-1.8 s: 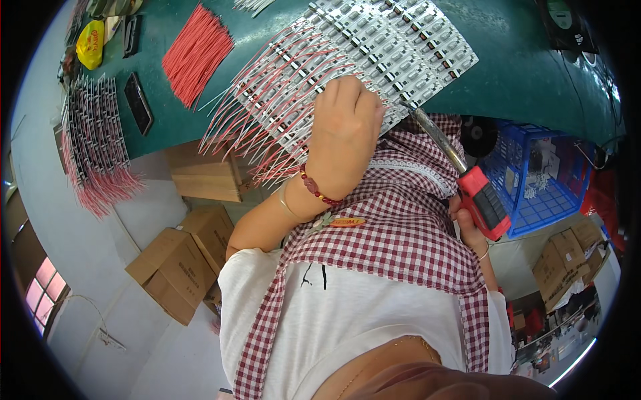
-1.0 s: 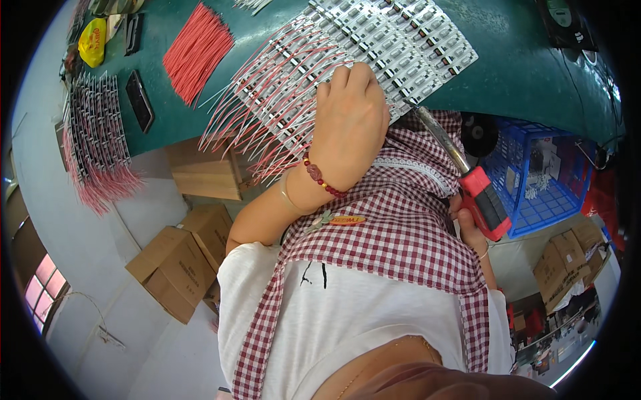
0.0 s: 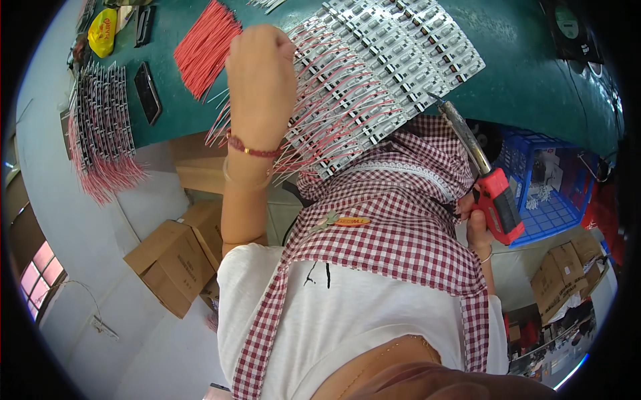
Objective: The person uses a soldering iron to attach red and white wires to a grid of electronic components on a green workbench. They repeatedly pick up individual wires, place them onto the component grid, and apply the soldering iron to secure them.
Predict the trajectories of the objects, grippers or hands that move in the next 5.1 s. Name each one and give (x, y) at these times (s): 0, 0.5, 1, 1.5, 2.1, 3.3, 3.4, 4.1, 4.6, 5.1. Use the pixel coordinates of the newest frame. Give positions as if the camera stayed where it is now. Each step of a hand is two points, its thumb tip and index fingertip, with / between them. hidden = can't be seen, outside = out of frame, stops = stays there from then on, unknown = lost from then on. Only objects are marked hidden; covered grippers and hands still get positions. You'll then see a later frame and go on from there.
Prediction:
red and black soldering gun: (493, 187) (484, 194) (473, 190) (480, 194) (477, 198) (470, 119) (458, 109) (447, 105) (464, 127) (446, 132)
left hand: (298, 48)/(293, 48) (388, 121)/(389, 118) (386, 117)/(387, 115) (388, 118)/(388, 114) (382, 120)/(381, 115) (324, 50)/(323, 44) (323, 49)/(322, 44) (320, 45)/(316, 42) (337, 64)/(333, 60) (334, 57)/(330, 55)
right hand: (473, 214)/(467, 200) (461, 219)/(460, 207) (450, 207)/(455, 203) (455, 210)/(458, 205) (447, 211)/(454, 205) (456, 156)/(449, 126) (446, 145)/(440, 119) (432, 143)/(429, 116) (445, 163)/(441, 131) (425, 170)/(427, 152)

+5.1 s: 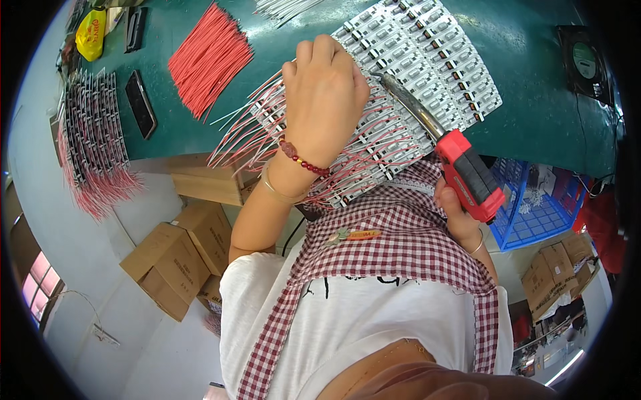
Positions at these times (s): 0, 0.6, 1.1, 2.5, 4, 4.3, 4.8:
red and black soldering gun: (456, 155) (458, 159) (473, 161) (471, 167) (524, 164) (529, 160) (549, 167)
left hand: (352, 75)/(348, 73) (354, 74)/(351, 72) (353, 73)/(350, 72) (359, 81)/(356, 77) (223, 49)/(216, 44) outside outside
right hand: (433, 191)/(436, 172) (435, 193)/(439, 177) (446, 196)/(449, 168) (445, 200)/(456, 169) (508, 194)/(497, 159) (514, 190)/(502, 155) (533, 193)/(521, 156)

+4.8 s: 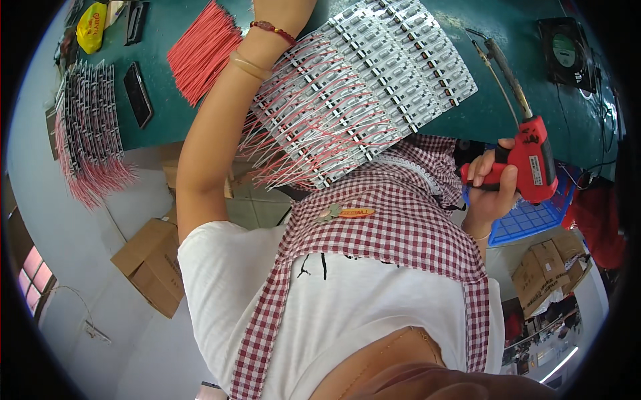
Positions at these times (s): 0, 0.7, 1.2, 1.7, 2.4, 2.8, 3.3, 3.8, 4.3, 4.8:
red and black soldering gun: (531, 145) (530, 128) (525, 98) (511, 94) (535, 113) (528, 103) (466, 76) (456, 83) (462, 90) (457, 96)
white circuit board grid panel: (359, 88) (359, 88) (354, 84) (351, 86) (337, 93) stops
small bunch of white wires: hidden hidden (314, 22) (285, 87) outside outside (258, 67) (270, 69) stops
left hand: outside outside (313, 16)/(314, 11) (338, 106)/(349, 96) outside outside (324, 37)/(337, 23) (334, 44)/(350, 26) (337, 46)/(353, 30) (339, 49)/(355, 32)
right hand: (516, 169)/(503, 137) (524, 149)/(505, 123) (523, 115)/(497, 94) (503, 114)/(490, 89) (531, 136)/(505, 107) (527, 138)/(497, 104) (461, 111)/(448, 112) (437, 121)/(445, 119) (440, 130)/(452, 122) (436, 137)/(449, 126)

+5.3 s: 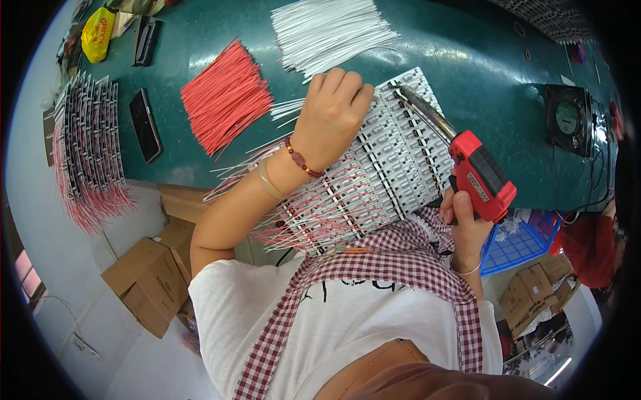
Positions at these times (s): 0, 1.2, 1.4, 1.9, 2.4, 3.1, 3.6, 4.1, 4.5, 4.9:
red and black soldering gun: (470, 158) (459, 166) (456, 165) (467, 169) (461, 178) (472, 185) (457, 185) (457, 184) (470, 189) (455, 192)
small bunch of white wires: (290, 108) (297, 128) (297, 131) (297, 126) (306, 136) (302, 126) (308, 136) (307, 136) (308, 132) (313, 140)
left hand: (355, 103)/(371, 88) (360, 116)/(375, 102) (360, 117)/(375, 104) (361, 116)/(376, 104) (369, 127)/(383, 114) (369, 126)/(384, 112) (369, 132)/(386, 118) (369, 129)/(383, 118) (370, 131)/(385, 120) (373, 138)/(388, 123)
right hand: (452, 190)/(449, 196) (439, 201)/(444, 194) (436, 201)/(445, 192) (450, 201)/(447, 203) (441, 210)/(443, 206) (457, 215)/(457, 189) (440, 214)/(441, 205) (442, 215)/(446, 196) (452, 220)/(454, 198) (439, 219)/(440, 214)

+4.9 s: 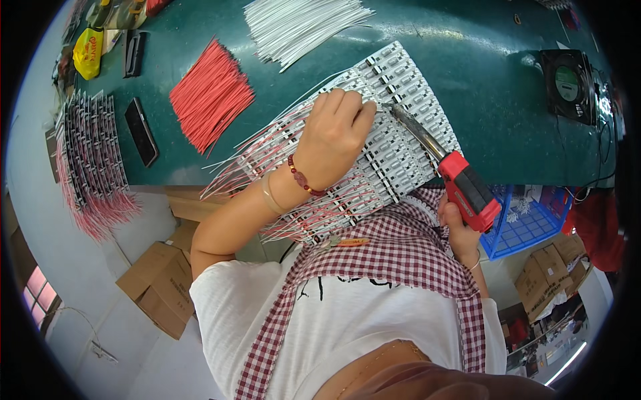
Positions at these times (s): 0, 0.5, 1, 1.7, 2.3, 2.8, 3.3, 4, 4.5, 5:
red and black soldering gun: (457, 174) (469, 177) (458, 180) (471, 182) (460, 186) (465, 186) (455, 181) (457, 187) (459, 187) (451, 181)
left hand: (359, 122)/(373, 105) (356, 119)/(369, 104) (363, 129)/(377, 112) (361, 125)/(373, 112) (362, 133)/(377, 117) (363, 130)/(375, 116) (362, 128)/(375, 114) (365, 135)/(379, 121) (365, 133)/(378, 120) (361, 126)/(362, 127)
right hand: (441, 204)/(442, 199) (452, 208)/(456, 179) (440, 210)/(439, 199) (453, 209)/(446, 213) (441, 215)/(439, 202) (442, 217)/(440, 206) (438, 209)/(438, 205) (439, 217)/(439, 201) (438, 215)/(438, 207) (437, 204)/(436, 200)

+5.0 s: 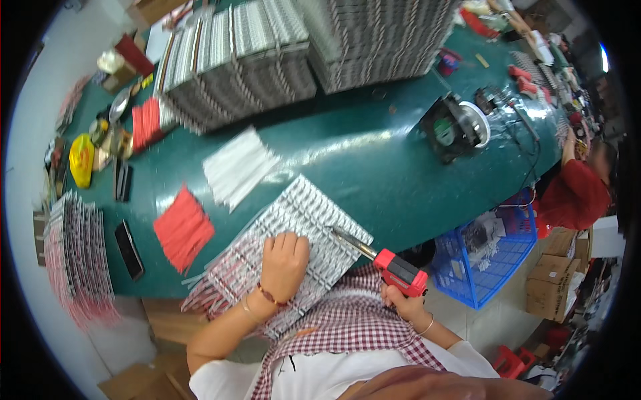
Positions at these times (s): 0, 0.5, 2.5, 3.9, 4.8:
red and black soldering gun: (391, 267) (400, 251) (425, 256) (396, 276) (403, 278)
right hand: (385, 289)/(384, 287) (395, 271)/(388, 258) (420, 276)/(407, 262) (387, 300)/(383, 297) (389, 303)/(387, 298)

